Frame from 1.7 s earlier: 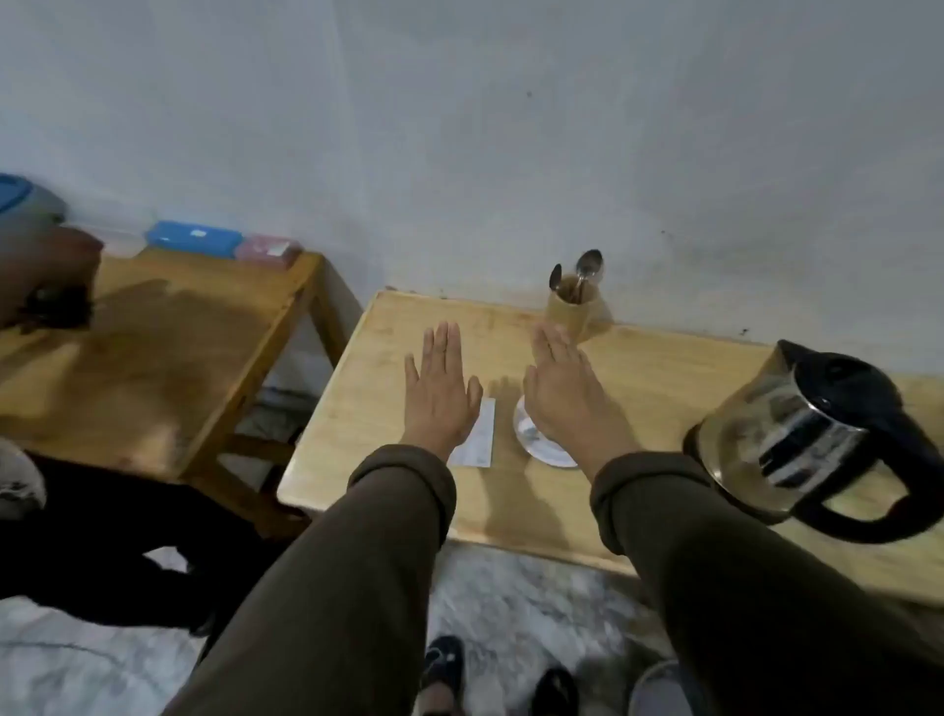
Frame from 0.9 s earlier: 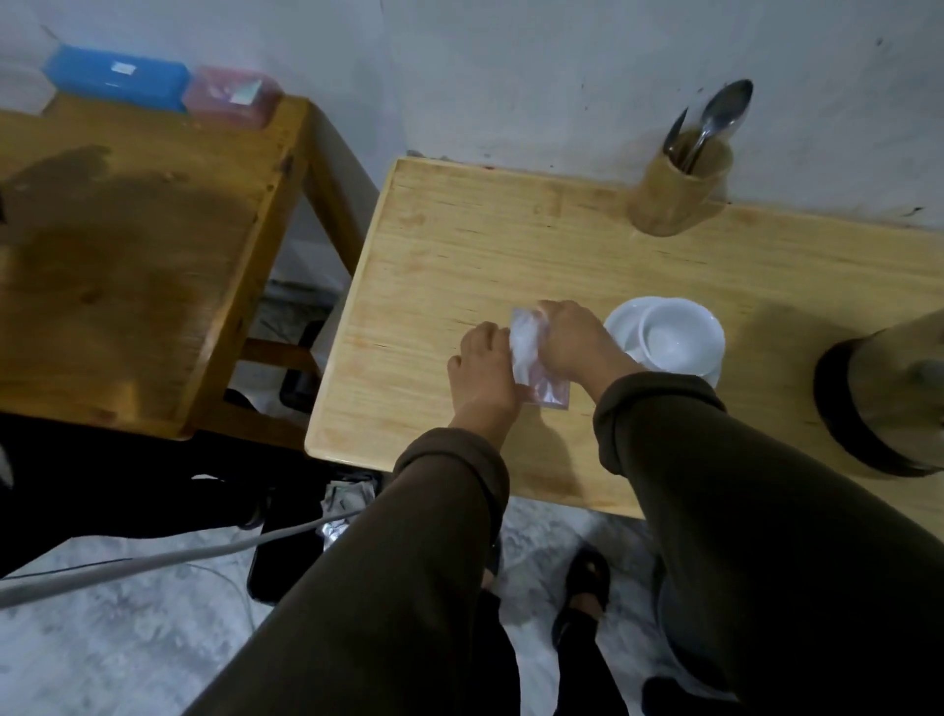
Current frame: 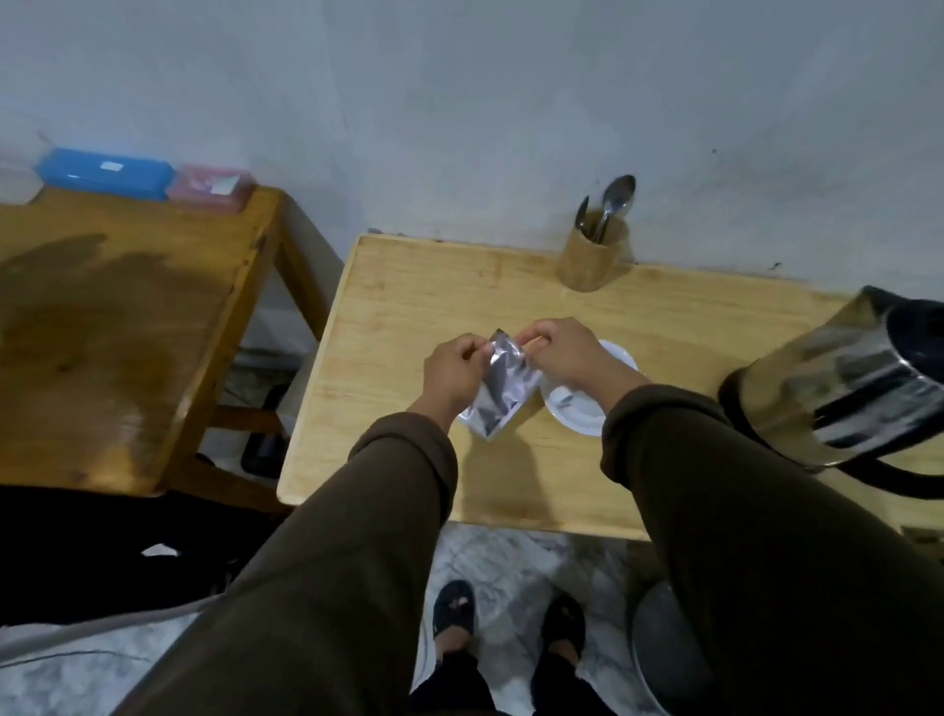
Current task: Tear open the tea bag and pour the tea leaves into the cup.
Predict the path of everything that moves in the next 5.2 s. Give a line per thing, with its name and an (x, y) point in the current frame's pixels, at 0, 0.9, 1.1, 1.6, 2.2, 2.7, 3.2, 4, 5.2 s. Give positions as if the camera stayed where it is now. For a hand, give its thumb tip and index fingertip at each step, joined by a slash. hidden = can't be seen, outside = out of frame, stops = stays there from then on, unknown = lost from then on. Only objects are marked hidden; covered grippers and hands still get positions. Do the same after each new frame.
silver foil tea sachet: (499, 387) (613, 378) (611, 374) (603, 375) (595, 338) (582, 334) (589, 346) (588, 347) (576, 370)
left hand: (491, 346)/(494, 356) (626, 314)/(629, 323) (622, 312)/(646, 324) (611, 317)/(631, 316) (615, 276)/(616, 291) (605, 282)/(596, 287) (612, 288)/(614, 301) (607, 283)/(623, 300) (576, 326)/(587, 343)
right hand: (538, 349)/(514, 347) (646, 316)/(651, 318) (651, 309)/(653, 313) (655, 328)/(637, 320) (640, 294)/(632, 295) (642, 294)/(625, 292) (628, 293)/(625, 286) (629, 302)/(624, 306) (655, 363)/(660, 369)

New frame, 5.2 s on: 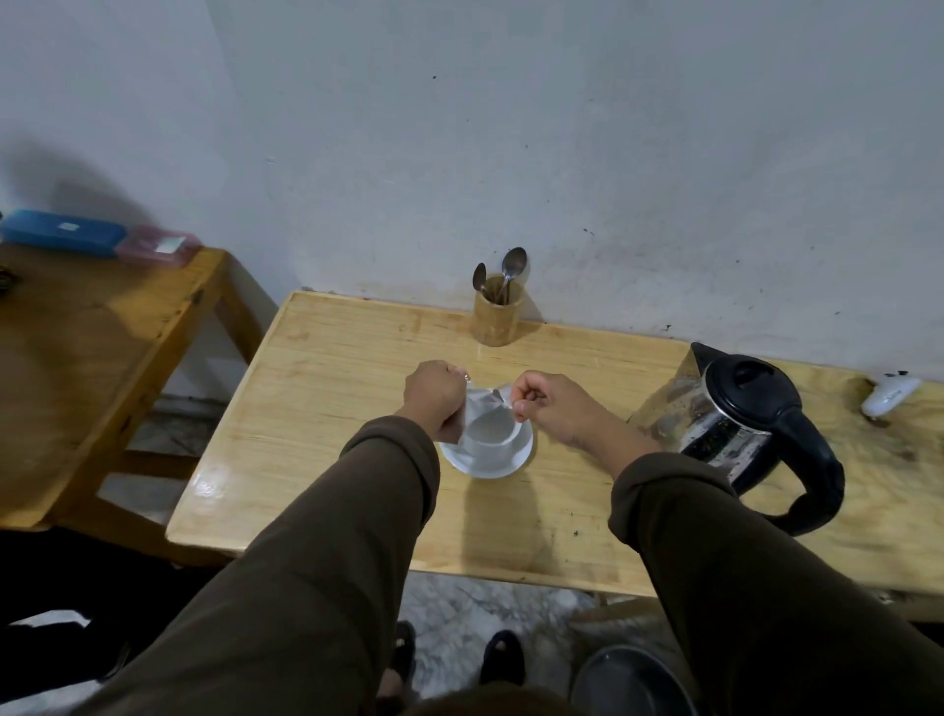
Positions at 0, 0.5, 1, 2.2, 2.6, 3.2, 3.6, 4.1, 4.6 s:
silver foil tea sachet: (456, 413) (470, 421) (486, 412) (483, 397) (478, 400) (488, 398) stops
left hand: (456, 373)/(467, 389) (468, 390)/(464, 403) (455, 395)/(466, 403) (465, 387)/(468, 375) (459, 376)/(470, 375) (474, 374)/(479, 366) (478, 376)/(479, 376) (478, 377)/(480, 375) (489, 376)/(491, 372)
right hand: (516, 406)/(513, 410) (492, 419)/(497, 416) (514, 418)/(509, 413) (495, 399)/(508, 410) (489, 401)/(509, 406) (495, 398)/(504, 396) (500, 381)/(501, 383) (496, 381)/(500, 384) (494, 389)/(508, 393)

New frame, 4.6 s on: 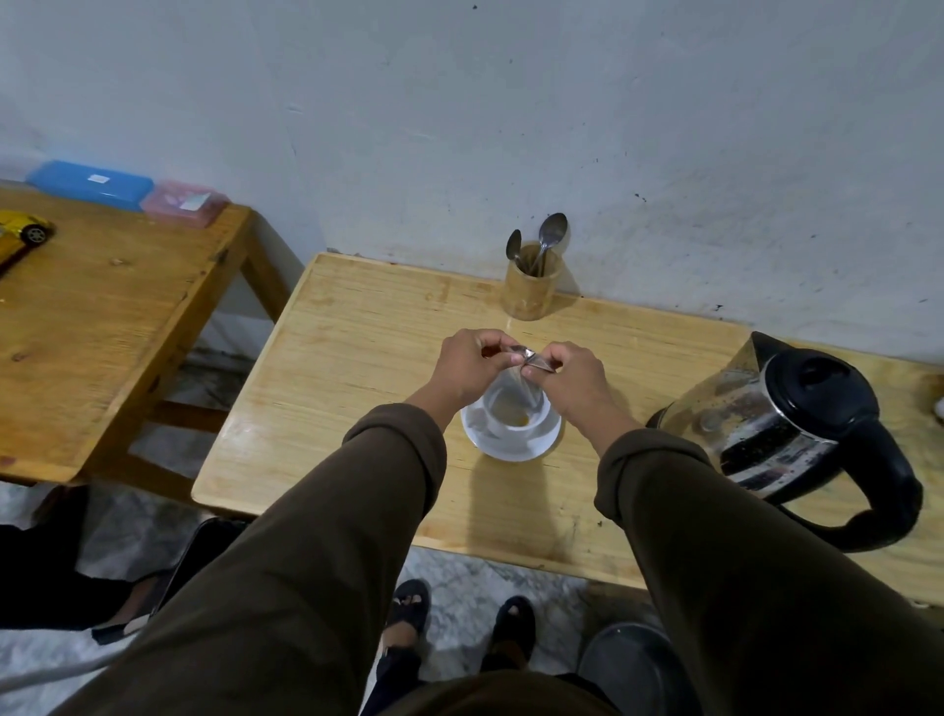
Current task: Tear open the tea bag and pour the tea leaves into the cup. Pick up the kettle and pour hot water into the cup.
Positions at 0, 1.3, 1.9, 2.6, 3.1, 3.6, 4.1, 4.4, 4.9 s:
silver foil tea sachet: (518, 375) (524, 369) (521, 377) (517, 369) (424, 379) (418, 393) (419, 391) (414, 397) (414, 397)
left hand: (519, 357)/(520, 352) (516, 354)/(509, 356) (513, 358)/(515, 353) (466, 364)/(481, 360) (392, 402)/(407, 403) (387, 413)/(391, 414) (405, 418)/(405, 404) (444, 451)/(434, 420) (552, 515)/(522, 488)
right hand: (523, 371)/(538, 376) (530, 371)/(536, 370) (525, 382)/(545, 387) (526, 370)/(545, 363) (425, 394)/(435, 376) (421, 421)/(425, 423) (416, 405)/(421, 389) (501, 408)/(498, 382) (776, 468)/(772, 443)

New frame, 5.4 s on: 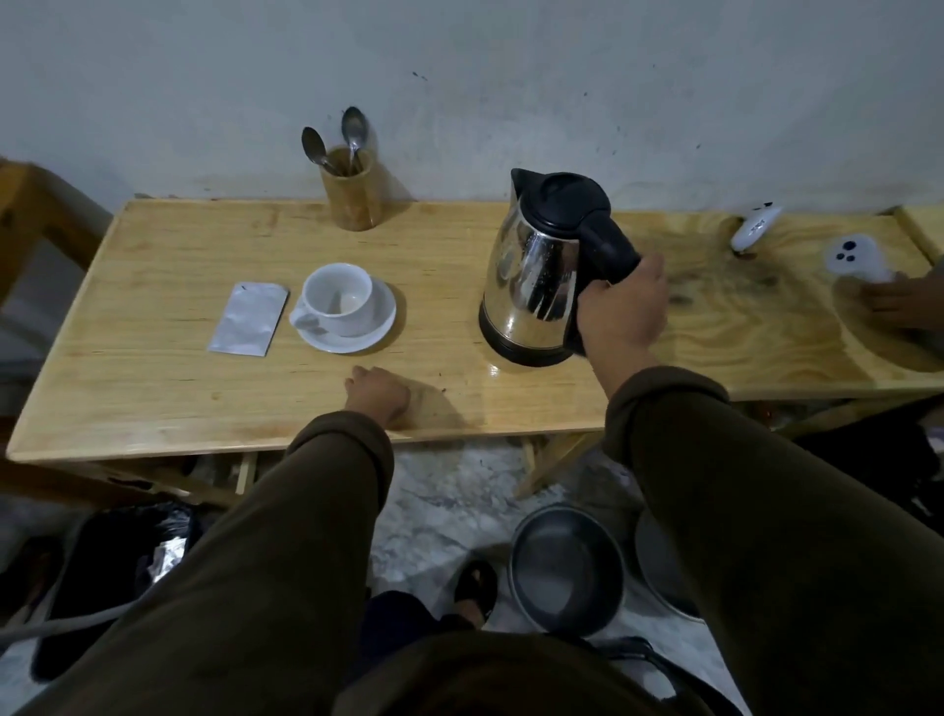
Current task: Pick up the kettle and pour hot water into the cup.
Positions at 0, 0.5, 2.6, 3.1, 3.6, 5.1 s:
steel kettle with black handle: (547, 273) (538, 268) (477, 287) (483, 285) (486, 286) (538, 269)
left hand: (390, 387)/(373, 376) (378, 386)/(366, 373) (339, 343)/(287, 310) (315, 303)/(323, 332) (342, 343)/(291, 308) (365, 350)/(320, 332)
right hand: (601, 286)/(631, 260) (597, 265)/(602, 245) (466, 199)/(456, 185) (475, 198)/(462, 186) (475, 194)/(463, 181) (599, 250)/(598, 229)

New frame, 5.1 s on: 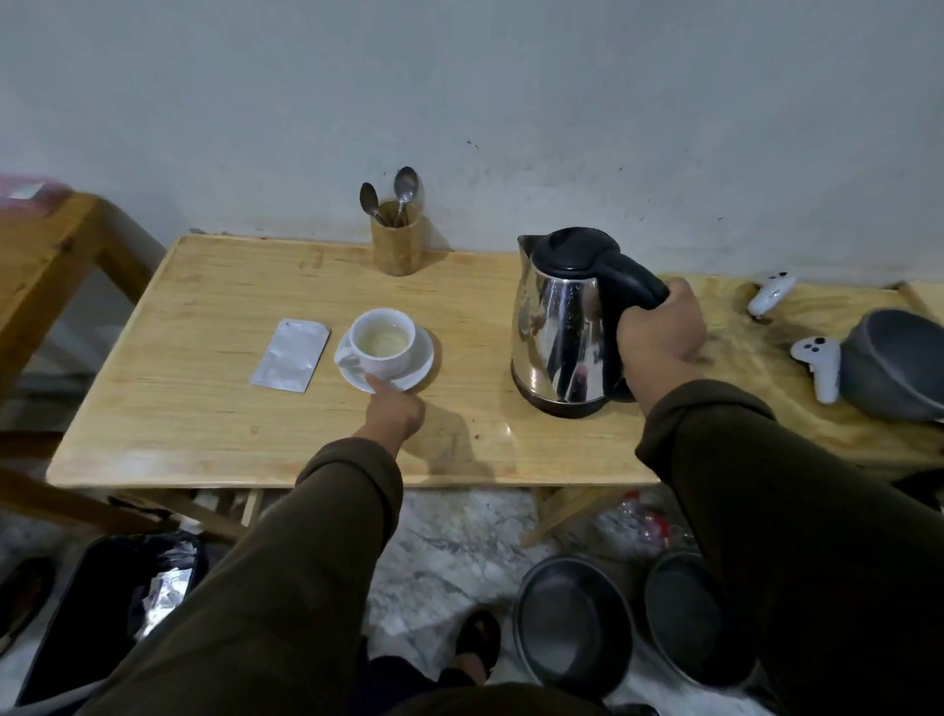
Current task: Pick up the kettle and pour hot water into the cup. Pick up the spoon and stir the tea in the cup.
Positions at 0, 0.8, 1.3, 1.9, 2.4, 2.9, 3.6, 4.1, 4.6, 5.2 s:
steel kettle with black handle: (574, 325) (607, 334) (598, 336) (533, 293) stops
small metal teaspoon: (376, 214) (376, 214) (376, 214) (376, 214) (376, 214) (375, 210) (377, 215) (385, 137) (392, 282) (409, 306)
left hand: (407, 393)/(363, 373) (424, 416)/(382, 395) unknown
right hand: (646, 317)/(644, 298) (656, 356)/(662, 332) (642, 356)/(674, 337) (509, 373)/(515, 355) (430, 262)/(418, 259) (383, 208)/(381, 212) (389, 206)/(385, 214) (392, 137)/(384, 136) (393, 276)/(385, 263) (395, 294)/(389, 318)

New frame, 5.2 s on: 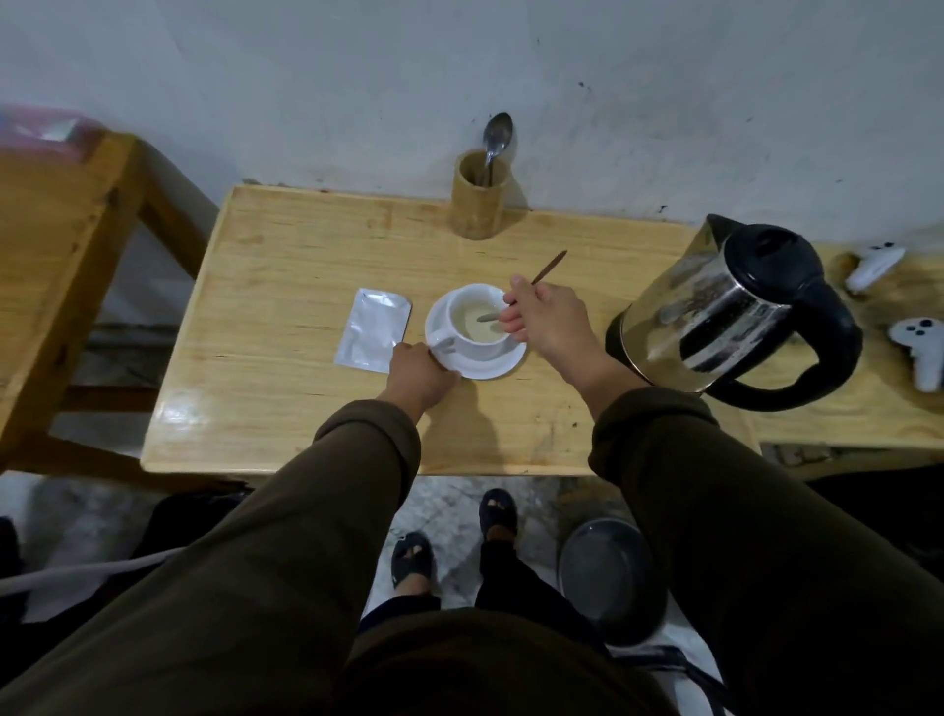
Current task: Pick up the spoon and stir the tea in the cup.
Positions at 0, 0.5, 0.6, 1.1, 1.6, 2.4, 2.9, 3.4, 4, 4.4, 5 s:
small metal teaspoon: (524, 289) (511, 285) (508, 286) (494, 307) (494, 301) (496, 304) (491, 304) stops
right hand: (516, 278)/(502, 303) (515, 272)/(507, 289) (513, 265)/(502, 283) (497, 287)/(488, 305) (498, 292)/(490, 303) (498, 285)/(491, 301) (492, 285)/(486, 301) (487, 285)/(483, 302) (487, 287)/(481, 300) stops

